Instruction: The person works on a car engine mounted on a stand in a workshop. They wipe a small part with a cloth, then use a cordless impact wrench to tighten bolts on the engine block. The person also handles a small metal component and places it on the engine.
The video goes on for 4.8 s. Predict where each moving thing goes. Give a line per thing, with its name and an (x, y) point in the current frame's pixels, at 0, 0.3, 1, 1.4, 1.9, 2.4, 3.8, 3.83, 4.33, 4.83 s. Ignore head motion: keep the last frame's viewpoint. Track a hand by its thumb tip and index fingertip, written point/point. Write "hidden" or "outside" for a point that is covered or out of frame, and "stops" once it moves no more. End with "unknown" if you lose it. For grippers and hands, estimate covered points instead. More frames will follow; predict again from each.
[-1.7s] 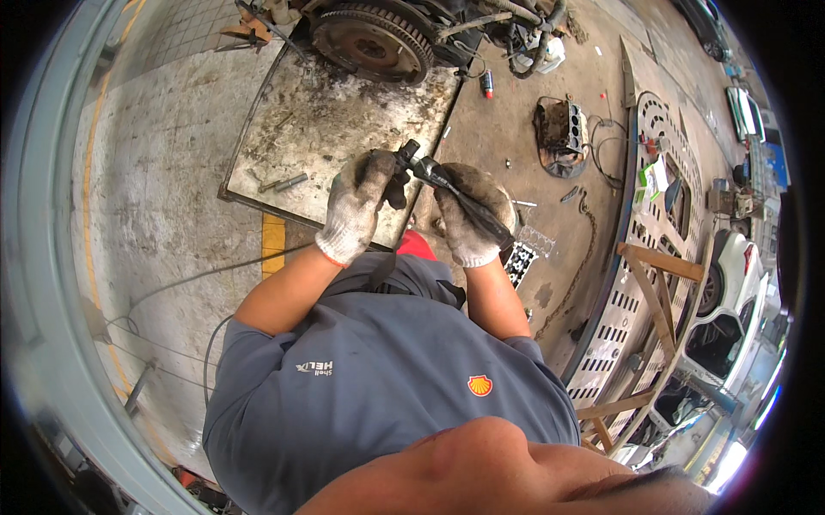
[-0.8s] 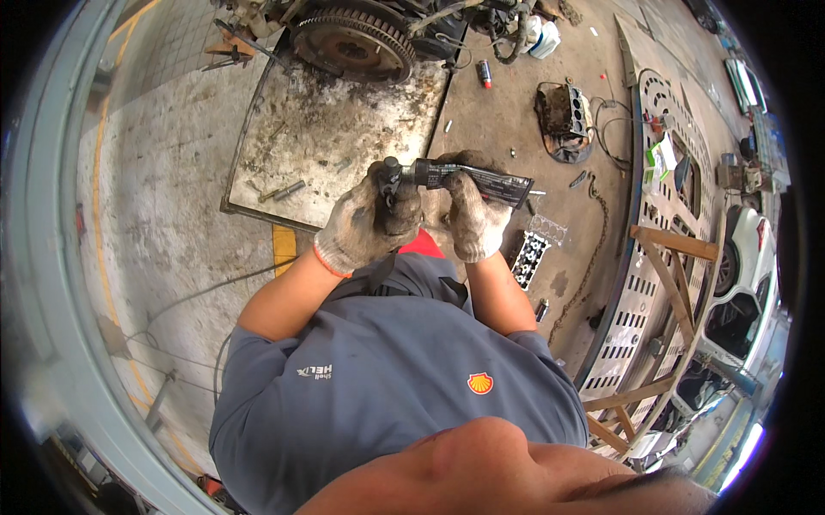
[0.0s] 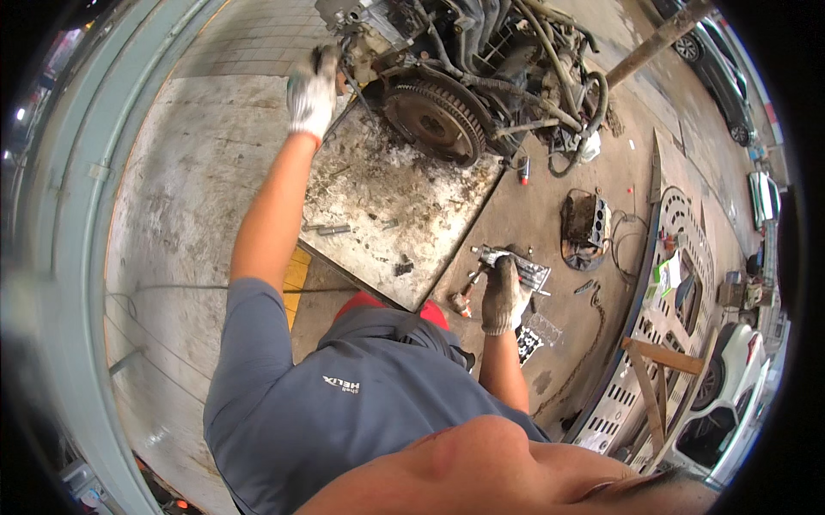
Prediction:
black and silver sealant tube: (518, 268) (521, 267) (512, 252) (495, 244) (494, 240) (519, 295) (374, 94) (376, 94) (361, 49) (363, 32)
small black engine part: (322, 58) (336, 27) (336, 21) (338, 25) hidden hidden hidden hidden hidden (320, 59)
left hand: (335, 51)/(319, 63) (343, 23)/(324, 27) (350, 23)/(329, 25) (341, 38)/(330, 19) (330, 39)/(335, 16) (339, 153)/(344, 146) (365, 31)/(365, 22) (365, 32)/(365, 22) (369, 42)/(371, 28) (319, 63)/(317, 51)
right hand: (504, 260)/(509, 247) (510, 259)/(513, 248) (497, 244)/(500, 235) (480, 240)/(482, 233) (480, 237)/(482, 229) (505, 285)/(512, 277) (352, 106)/(382, 67) (355, 105)/(384, 68) (359, 57)/(374, 13) (352, 45)/(373, 20)

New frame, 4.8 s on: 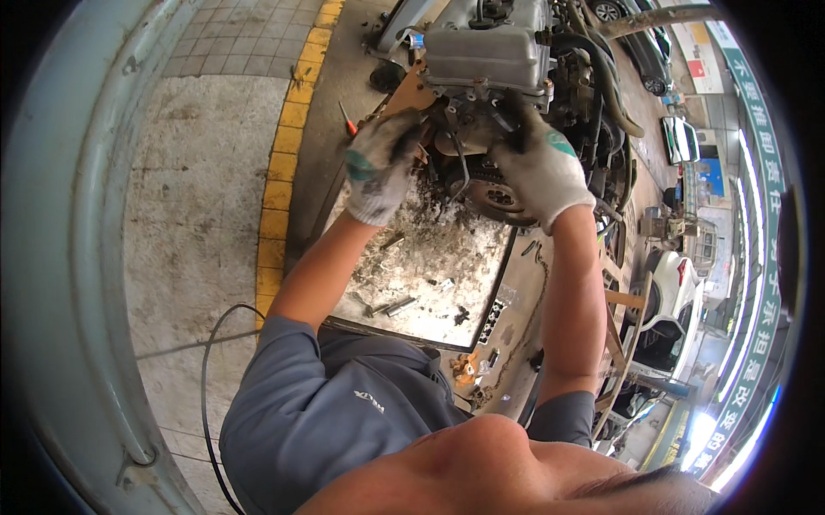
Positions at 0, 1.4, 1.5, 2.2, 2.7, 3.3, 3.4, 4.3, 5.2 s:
black and silver sealant tube: (505, 122) (437, 353) (437, 353) (553, 191) (552, 133) (552, 168) (541, 183) (532, 174) (497, 350)
small black engine part: (420, 131) (481, 102) (481, 101) (468, 97) (473, 99) (482, 107) (486, 107) (484, 99) hidden
left hand: (416, 136)/(416, 117) (472, 109)/(462, 91) (471, 110)/(460, 93) (454, 112)/(445, 103) (471, 116)/(472, 104) (485, 118)/(477, 105) (483, 115)/(472, 105) (484, 105)/(471, 109) (435, 154)/(443, 133)
right hand: (499, 144)/(509, 101) (432, 361)/(450, 336) (432, 361)/(450, 336) (532, 192)/(541, 172) (530, 123)/(541, 112) (532, 157)/(542, 141) (522, 174)/(531, 157) (508, 164)/(516, 147) (506, 342)/(509, 331)

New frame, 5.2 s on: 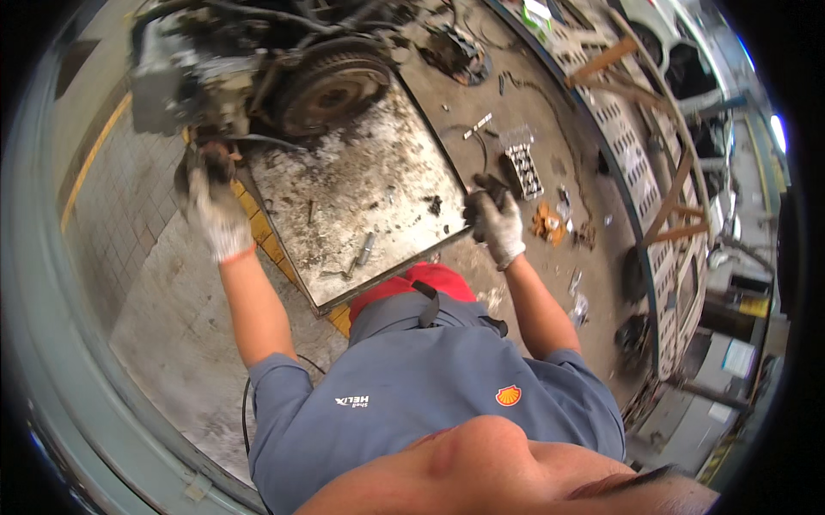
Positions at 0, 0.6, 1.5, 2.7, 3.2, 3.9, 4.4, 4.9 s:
black and silver sealant tube: (480, 206) (531, 350) (603, 315) (680, 209) (694, 209) (693, 231) stops
left hand: (198, 170)/(195, 151) (587, 113)/(589, 94) (627, 216)/(620, 216) (681, 202)/(680, 204) (695, 199)/(693, 197) (690, 221)/(689, 220) (689, 232)/(688, 231) (692, 230)/(691, 227)
right hand: (478, 192)/(476, 178) (529, 353)/(526, 356) (604, 312)/(598, 314) (712, 229)/(712, 232) (703, 220)/(703, 216) (697, 233)/(695, 229) (687, 234)/(685, 235) (691, 233)/(689, 232)

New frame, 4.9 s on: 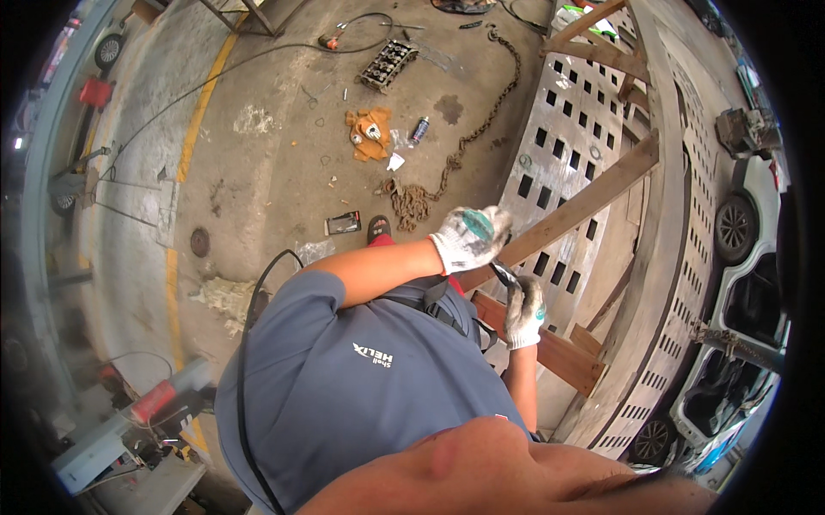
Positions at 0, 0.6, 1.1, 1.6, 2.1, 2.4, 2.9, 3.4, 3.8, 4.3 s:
black and silver sealant tube: (505, 276) (643, 343) hidden hidden hidden hidden hidden hidden hidden hidden
chrome deep socket: (344, 93) (344, 93) (344, 93) (344, 93) (344, 93) (334, 73) (310, 27) outside outside outside
left hand: (501, 237)/(503, 225) (605, 326)/(624, 321) (354, 121)/(353, 119) (291, 111)/(295, 110) (322, 114)/(321, 112) (338, 114)/(339, 116) (300, 45)/(304, 47) outside outside outside
right hand: (514, 285)/(516, 282) (639, 379)/(625, 372) (635, 336)/(640, 343) (397, 76)/(402, 81) (348, 93)/(356, 90) (349, 96)/(360, 92) (314, 27)/(321, 30) outside outside outside

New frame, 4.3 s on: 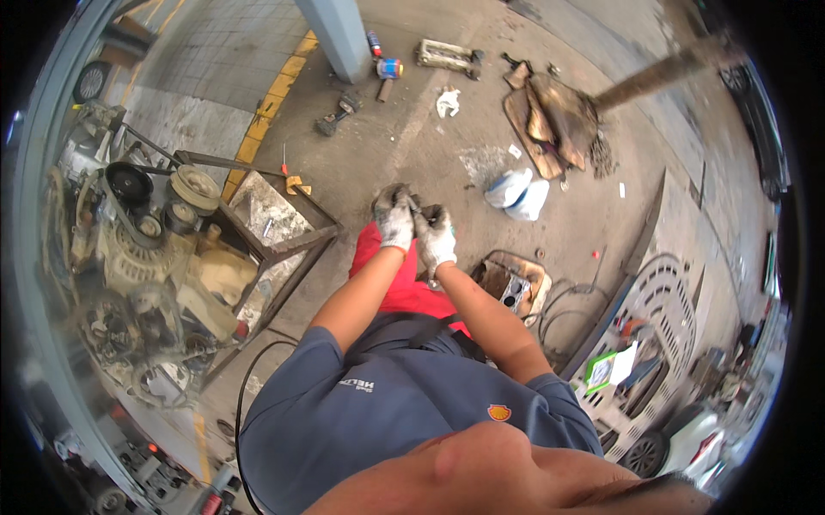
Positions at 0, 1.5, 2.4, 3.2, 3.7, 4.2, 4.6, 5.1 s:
chrome deep socket: (415, 206) (360, 126) (366, 149) (369, 156) hidden hidden hidden hidden
cordless impact wrench: (338, 113) (338, 113) (338, 113) (361, 124) (377, 102) (440, 239) (470, 353) (379, 437)
left hand: (402, 188)/(404, 187) (350, 131)/(354, 130) (353, 150)/(351, 151) (361, 161)/(362, 160) (348, 166)/(347, 166) (463, 299)/(460, 299) (492, 377)/(486, 372) (406, 448)/(405, 445)
right hand: (415, 215)/(424, 213) (367, 121)/(373, 127) (367, 148)/(376, 153) (374, 125)/(373, 119) (401, 108)/(382, 120) (444, 226)/(433, 249) (467, 337)/(463, 352) (377, 430)/(378, 436)

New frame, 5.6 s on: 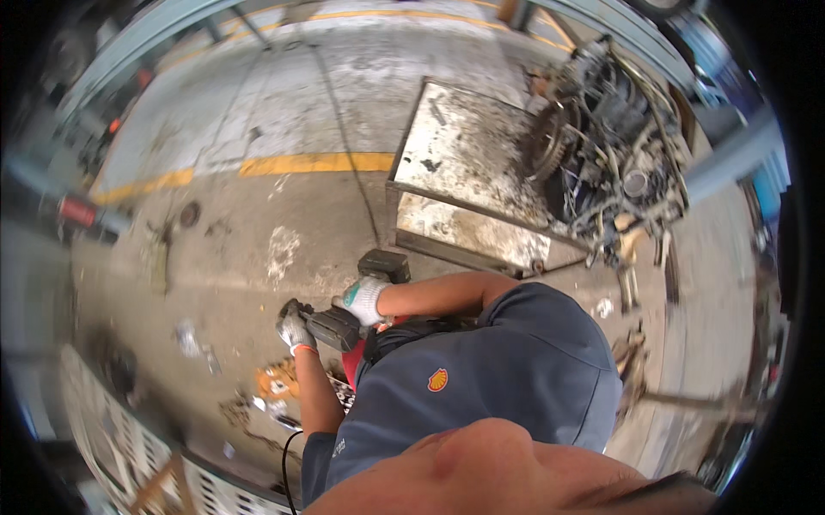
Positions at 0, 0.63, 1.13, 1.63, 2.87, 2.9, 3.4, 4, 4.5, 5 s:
chrome deep socket: hidden (310, 121) (441, 56) (509, 70) (569, 87) stops
cordless impact wrench: (346, 317) (312, 143) (404, 61) (458, 50) (524, 65) (524, 63) (525, 61) (524, 63) (524, 64) (527, 55)
left hand: (293, 302)/(293, 300) (315, 111)/(319, 108) (444, 52)/(452, 52) (512, 63)/(520, 65) (575, 74)/(578, 79) stops
right hand: (363, 324)/(344, 305) (303, 160)/(321, 152) (391, 80)/(423, 82) (440, 72)/(478, 86) (521, 92)/(526, 88) (522, 90)/(527, 87) (523, 90)/(530, 86) (524, 86)/(531, 85) (527, 90)/(530, 90) (529, 82)/(537, 86)

